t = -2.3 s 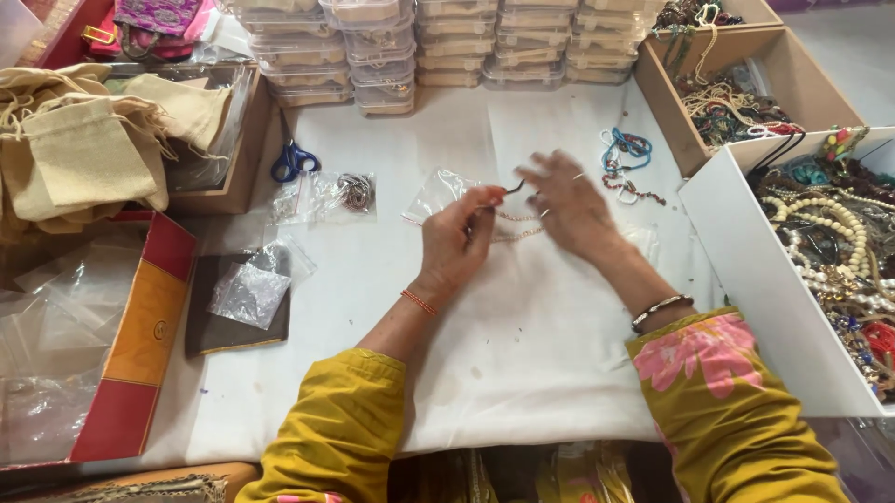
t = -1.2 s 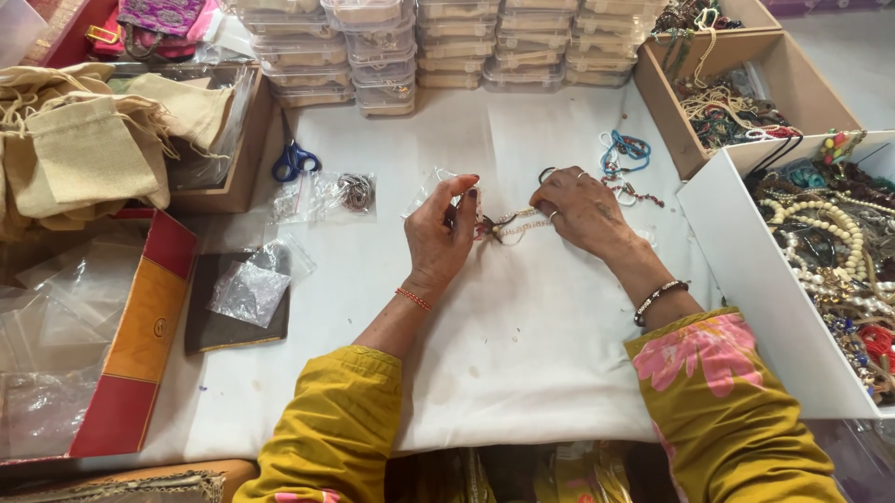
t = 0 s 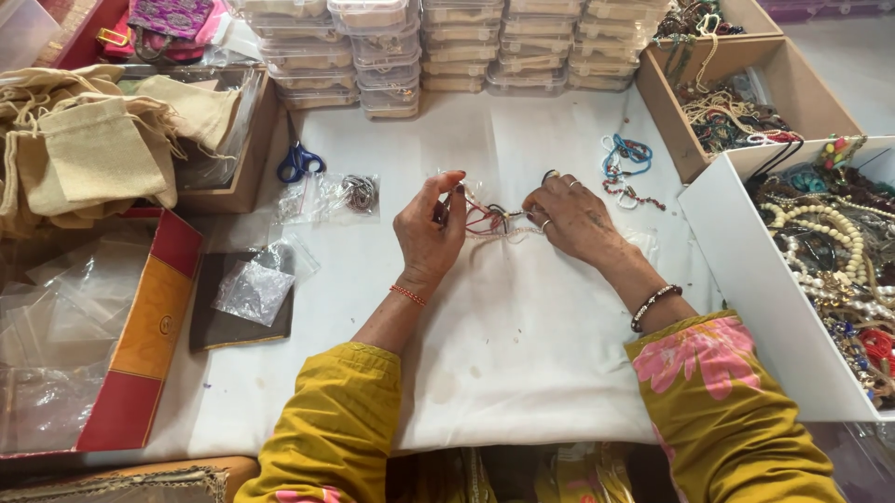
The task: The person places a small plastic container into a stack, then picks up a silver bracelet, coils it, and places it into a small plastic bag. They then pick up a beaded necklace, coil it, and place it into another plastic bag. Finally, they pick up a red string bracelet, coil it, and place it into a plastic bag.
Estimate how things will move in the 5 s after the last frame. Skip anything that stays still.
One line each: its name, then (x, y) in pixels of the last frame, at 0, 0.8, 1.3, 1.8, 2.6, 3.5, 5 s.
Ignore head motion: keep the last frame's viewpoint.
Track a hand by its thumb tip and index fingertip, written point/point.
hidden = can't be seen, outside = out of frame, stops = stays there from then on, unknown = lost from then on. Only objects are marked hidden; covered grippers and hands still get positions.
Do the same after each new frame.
pale pink beaded necklace: (503, 235) (448, 229) (472, 209) (410, 230) (471, 219) (484, 209) (432, 218)
red string bracelet: (478, 218) (469, 204) (494, 223) (506, 230) (452, 208) hidden (494, 245)
black cord necklace with beads: (501, 215) (588, 183) (543, 215) (583, 193) (568, 196) (644, 184) (613, 183)
left hand: (458, 190)/(459, 176) (387, 172)/(382, 159) (435, 193)/(441, 187) (492, 237)/(496, 210) (443, 182)/(446, 181) (463, 221)/(462, 215) (482, 201)/(511, 227)
right hand: (533, 218)/(530, 209) (664, 152)/(676, 150) (565, 195)/(555, 189) (525, 220)/(519, 213) (613, 156)/(613, 148) (568, 181)/(567, 167) (507, 214)/(507, 204)

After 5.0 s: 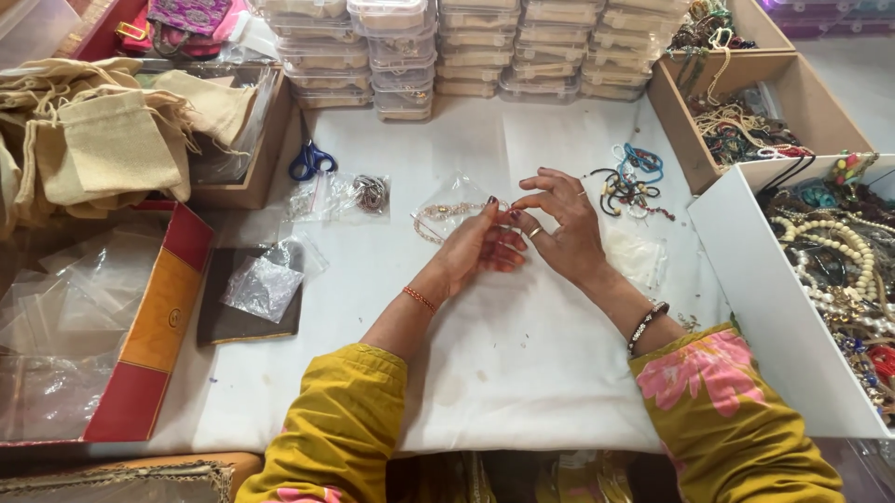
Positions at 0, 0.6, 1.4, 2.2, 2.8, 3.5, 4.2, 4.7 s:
pale pink beaded necklace: (441, 218) (441, 218) (486, 216) (480, 201) (498, 215) (491, 187) (502, 225) (476, 193)
red string bracelet: (503, 247) (528, 228) (555, 208) (584, 186) stops
left hand: (492, 203)/(520, 230) (520, 221)/(527, 196) (465, 222)/(457, 214) (425, 166)/(420, 151) (477, 188)/(474, 151) (441, 174)/(435, 140) (496, 210)/(501, 187) (471, 193)/(464, 157)
right hand: (517, 217)/(517, 206) (505, 253)/(492, 224) (551, 215)/(553, 185) (524, 211)/(522, 215) (505, 223)/(508, 217) (532, 200)/(536, 202) (522, 217)/(521, 209) (506, 229)/(510, 223)

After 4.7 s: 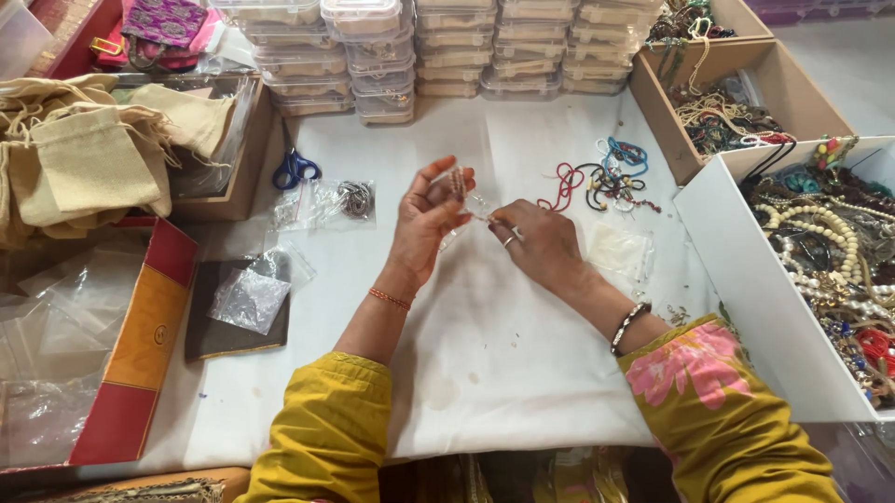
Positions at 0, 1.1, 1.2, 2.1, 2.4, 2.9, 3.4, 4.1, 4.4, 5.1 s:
pale pink beaded necklace: (461, 193) (489, 225) (494, 226) (504, 221) (496, 217) (482, 227) (491, 240) (485, 241) (493, 243) (485, 227)
small clear zip bag: (461, 214) (461, 214) (461, 207) (432, 199) (472, 223) (468, 219) (480, 229) (473, 232) (478, 229) (476, 223)
left hand: (457, 193)/(448, 157) (481, 220)/(478, 202) (459, 205)/(460, 200) (443, 221)/(439, 222) (477, 234)/(475, 219) (473, 223)/(462, 197) (475, 225)/(470, 189) (485, 234)/(469, 195) (473, 232)/(470, 193) (471, 225)/(466, 188)
right hand: (494, 227)/(497, 221) (495, 227)/(488, 210) (502, 222)/(496, 204) (505, 216)/(503, 201) (502, 216)/(499, 199) (492, 229)/(484, 213) (490, 234)/(490, 223) (495, 245)/(477, 218) (495, 234)/(484, 224) (496, 236)/(486, 211)

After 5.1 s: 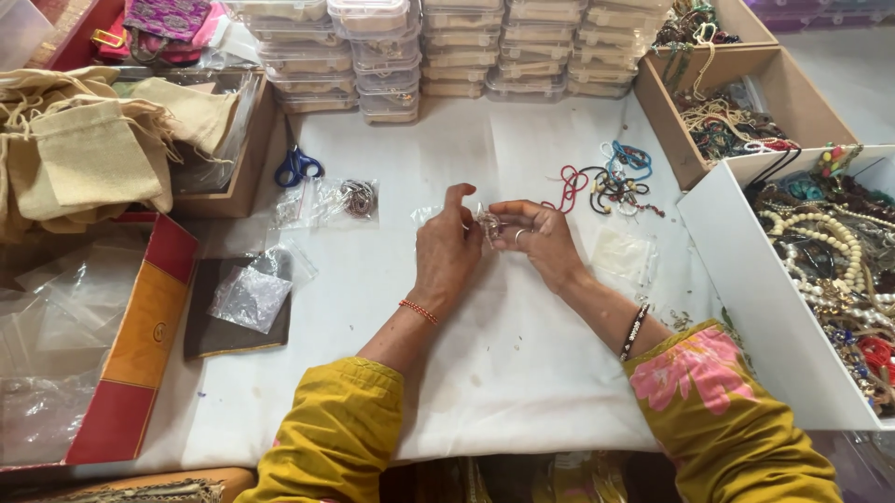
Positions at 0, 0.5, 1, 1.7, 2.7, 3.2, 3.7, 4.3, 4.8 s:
small clear zip bag: (485, 224) (492, 224) (500, 221) (479, 216) (497, 208) (500, 214) (499, 215) (490, 217) (500, 210)
left hand: (476, 226)/(472, 189) (483, 224)/(479, 192) (508, 236)/(513, 217) (475, 222)/(463, 195) (479, 209)/(484, 189) (493, 213)/(486, 211) (484, 207)/(486, 199) (483, 207)/(492, 206) (484, 213)/(492, 211)
right hand: (501, 237)/(491, 211) (498, 234)/(490, 211) (514, 227)/(522, 222) (497, 233)/(490, 215) (510, 224)/(519, 178) (524, 204)/(517, 200) (521, 212)/(516, 204) (503, 228)/(497, 217) (527, 197)/(515, 199)

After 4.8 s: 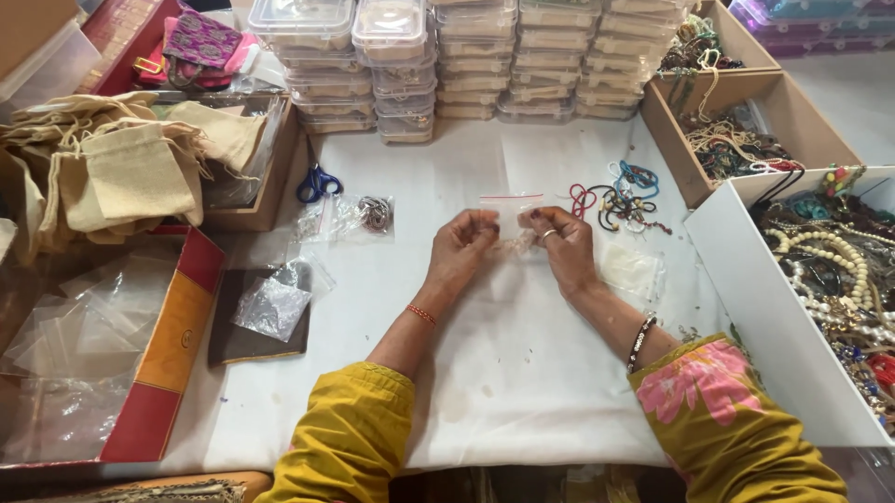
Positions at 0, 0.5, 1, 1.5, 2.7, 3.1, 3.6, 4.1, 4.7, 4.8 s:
pale pink beaded necklace: (509, 246) (506, 250) (471, 233) hidden (435, 225) stops
red string bracelet: (580, 200) (580, 200) (580, 200) (577, 216) (549, 220) (559, 197) (513, 264) (531, 217) (511, 238) (513, 246)
small clear zip bag: (510, 226) (507, 225) (460, 220) (448, 210) (425, 213) stops
left hand: (494, 229)/(502, 227) (486, 218)/(495, 220) (440, 210)/(414, 181) (488, 249)/(474, 213) (526, 256)/(528, 264) (488, 218)/(493, 230) (508, 231)/(528, 239) (503, 229)/(510, 244) (484, 214)/(500, 214) (492, 219)/(517, 224)
right hand: (537, 214)/(525, 215) (530, 222)/(521, 217) (558, 207)/(553, 197) (605, 184)/(601, 181) (590, 180)/(591, 181) (654, 158)/(651, 163) (522, 235)/(524, 229) (574, 186)/(578, 187) (522, 236)/(522, 231) (516, 240)/(518, 234)

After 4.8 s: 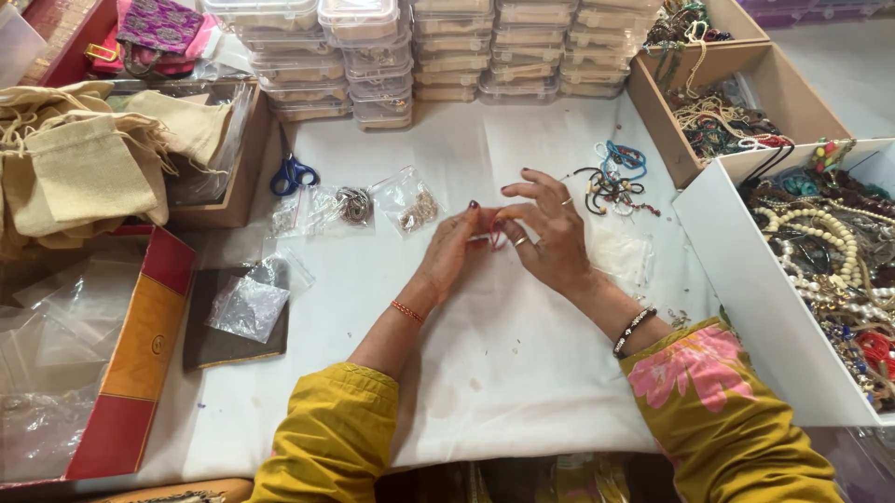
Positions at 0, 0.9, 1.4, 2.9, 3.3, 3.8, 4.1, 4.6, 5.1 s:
red string bracelet: (495, 232) (485, 220) (497, 232) (486, 206) (498, 240) (513, 239) (540, 208) stops
small clear zip bag: (621, 256) (597, 267) (513, 240) (513, 240) (513, 244) (512, 249) (512, 249) (512, 249) (496, 235)
left hand: (475, 205)/(501, 210) (485, 217)/(491, 227) (492, 229)/(494, 229) (484, 215)/(482, 213) (492, 228)/(499, 226) (503, 234)/(507, 215) (505, 256)/(506, 245) (508, 249)/(504, 237) (493, 243)/(486, 241)
right hand: (499, 226)/(501, 220) (557, 250)/(570, 251) (506, 232)/(493, 209) (535, 220)/(519, 196) (481, 266)/(478, 207) (513, 222)/(501, 204) (546, 189)/(538, 174) (541, 196)/(534, 183) (537, 201)/(532, 189)

